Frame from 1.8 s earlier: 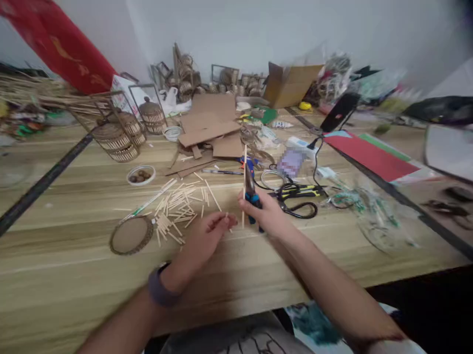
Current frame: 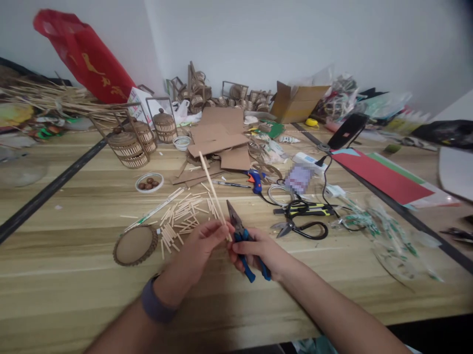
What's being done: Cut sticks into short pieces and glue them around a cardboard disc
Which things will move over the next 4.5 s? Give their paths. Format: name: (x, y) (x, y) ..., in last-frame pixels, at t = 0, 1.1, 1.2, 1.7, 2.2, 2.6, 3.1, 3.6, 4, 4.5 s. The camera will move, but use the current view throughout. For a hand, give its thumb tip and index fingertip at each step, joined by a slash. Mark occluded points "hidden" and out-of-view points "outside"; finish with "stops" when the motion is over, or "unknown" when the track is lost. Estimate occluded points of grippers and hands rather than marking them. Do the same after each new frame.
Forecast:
long wooden stick: (214, 195) (231, 198) (234, 201) (241, 207) stops
short wooden measuring stick: (227, 233) (218, 229) (220, 231) (223, 238) (223, 239) (223, 239) (224, 239) (223, 236) stops
left hand: (232, 225)/(234, 234) (229, 231)/(227, 246) (231, 235)/(231, 248) (231, 242)/(235, 256) (230, 243)/(233, 258) (228, 244)/(229, 261) (229, 243)/(226, 263) (226, 241)/(222, 259) (226, 237)/(230, 249) (228, 236)/(224, 257)
right hand: (231, 249)/(232, 248) (244, 256)/(236, 253) (243, 257)/(236, 254) (245, 263)/(233, 253) (245, 264)/(235, 255) (247, 263)/(237, 255) (249, 263)/(235, 255) (248, 257)/(242, 254) (248, 260)/(235, 249) (246, 262)/(233, 250)

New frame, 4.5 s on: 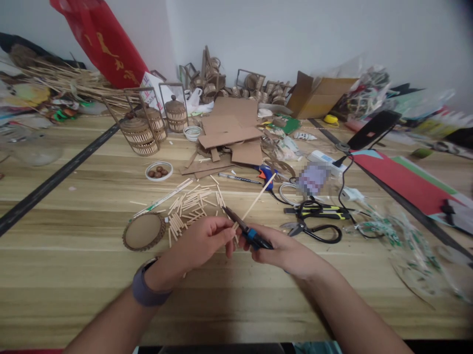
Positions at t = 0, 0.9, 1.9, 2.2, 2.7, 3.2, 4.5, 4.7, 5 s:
blue-handled pliers: (250, 232) (251, 227) (250, 226) (256, 222) (256, 238) (254, 239) (259, 225) (254, 233) (253, 237)
long wooden stick: (254, 204) (260, 171) (268, 216) (261, 219) (253, 230) (252, 227) (227, 193) (233, 196) (247, 208)
short wooden measuring stick: (233, 228) (226, 216) hidden hidden (228, 235) hidden (219, 213) (221, 217) (231, 226)
left hand: (238, 231)/(233, 252) (227, 216)/(228, 229) (227, 234)/(226, 241) (234, 233)/(231, 247) (242, 235)/(240, 247) (245, 245)/(247, 252) (226, 209)/(226, 220) (230, 213)/(228, 225) (239, 228)/(238, 240)
right hand: (255, 259)/(242, 246) (252, 242)/(242, 231) (248, 230)/(249, 230) (249, 226)/(251, 229) (249, 243)/(239, 224) (247, 244)/(235, 226) (248, 233)/(244, 233) (245, 244)/(245, 248) (243, 251)/(243, 254)

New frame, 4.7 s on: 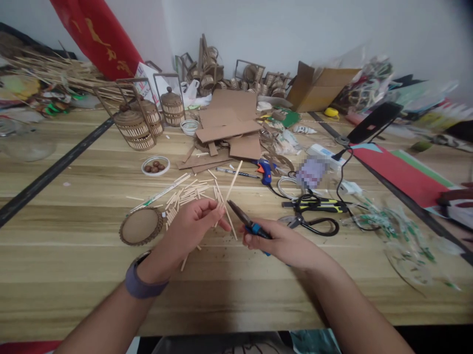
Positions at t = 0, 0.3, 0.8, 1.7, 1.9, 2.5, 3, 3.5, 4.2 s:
blue-handled pliers: (252, 226) (250, 230) (251, 232) (250, 232) (250, 232) (250, 229) (249, 229) (250, 230) (271, 210)
long wooden stick: (231, 190) (245, 202) (249, 206) (250, 208) (252, 208) (251, 204) (251, 206) (253, 207) (245, 197)
short wooden measuring stick: (219, 210) (228, 220) (232, 223) (233, 225) (233, 225) (232, 220) (232, 221) (234, 223) (223, 214)
left hand: (227, 207)/(226, 219) (236, 222)/(235, 233) (238, 226)/(238, 240) (239, 230)/(238, 239) (238, 230)/(238, 239) (234, 223)/(231, 244) (235, 224)/(230, 244) (237, 226)/(229, 247) (228, 214)/(222, 233)
right hand: (243, 238)/(242, 241) (241, 244)/(240, 247) (240, 245)/(239, 247) (240, 244)/(238, 249) (241, 243)/(239, 247) (238, 241)/(234, 239) (241, 244)/(234, 238) (239, 239)/(237, 243) (257, 213)/(254, 209)

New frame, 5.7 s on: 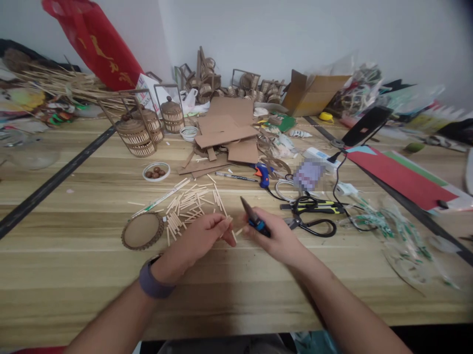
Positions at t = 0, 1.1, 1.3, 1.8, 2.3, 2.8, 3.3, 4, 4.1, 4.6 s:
blue-handled pliers: (256, 221) (246, 235) (247, 235) (257, 222) (240, 230) (246, 226) (255, 226) (252, 232) stops
long wooden stick: (245, 227) (240, 234) (240, 235) (234, 219) (236, 215) (234, 210) (228, 210) (240, 218) stops
left hand: (234, 218)/(232, 235) (238, 233)/(237, 251) (241, 237)/(237, 253) (240, 225)/(237, 240) (242, 229)/(243, 233) (237, 222)/(237, 231) (230, 217)/(230, 233) (239, 230)/(241, 240) (239, 230)/(240, 242) (241, 232)/(239, 246)
right hand: (243, 226)/(240, 222) (238, 240)/(225, 221) (237, 241)/(224, 223) (238, 229)/(240, 202) (228, 240)/(232, 208) (229, 244)/(235, 206) (247, 234)/(253, 240) (244, 240)/(239, 241) (244, 240)/(240, 243) (241, 241)/(239, 247)

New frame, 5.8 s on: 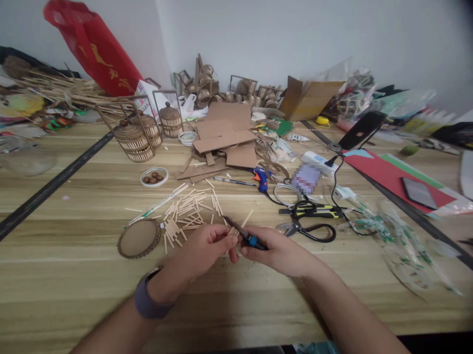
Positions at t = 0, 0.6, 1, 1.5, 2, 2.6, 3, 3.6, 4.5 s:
blue-handled pliers: (250, 239) (248, 238) (248, 238) (248, 238) (249, 236) (248, 223) (244, 225) (260, 228) (245, 232)
long wooden stick: (244, 224) (242, 222) (241, 223) (241, 223) (244, 212) hidden hidden (247, 238) (233, 236)
left hand: (238, 238)/(236, 256) (236, 235)/(232, 257) (237, 234)/(236, 252) (236, 233)/(231, 254) (232, 228)/(229, 247) (227, 235)/(228, 241) (217, 238)/(224, 240) (234, 231)/(230, 248) (241, 229)/(237, 242)
right hand: (240, 250)/(238, 253) (237, 247)/(237, 253) (236, 251)/(237, 253) (239, 251)/(238, 251) (239, 244)/(236, 241) (244, 228)/(243, 224) (243, 230)/(245, 230) (245, 235)/(250, 238) (232, 243)/(230, 222)

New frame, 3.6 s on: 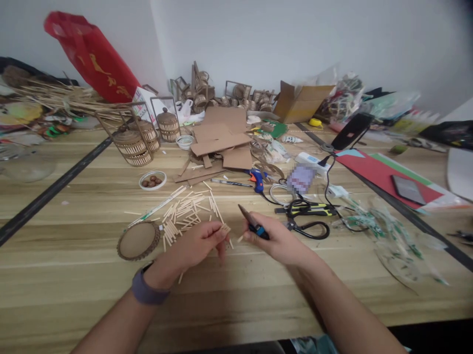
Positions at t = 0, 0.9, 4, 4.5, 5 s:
blue-handled pliers: (256, 226) (242, 231) (244, 217) (251, 213) (270, 206)
long wooden stick: (243, 236) (230, 234) hidden hidden hidden
right hand: (242, 234)/(246, 236) (230, 242)/(227, 221) (253, 226)/(251, 222) (256, 224)/(253, 220) (259, 207)/(258, 201)

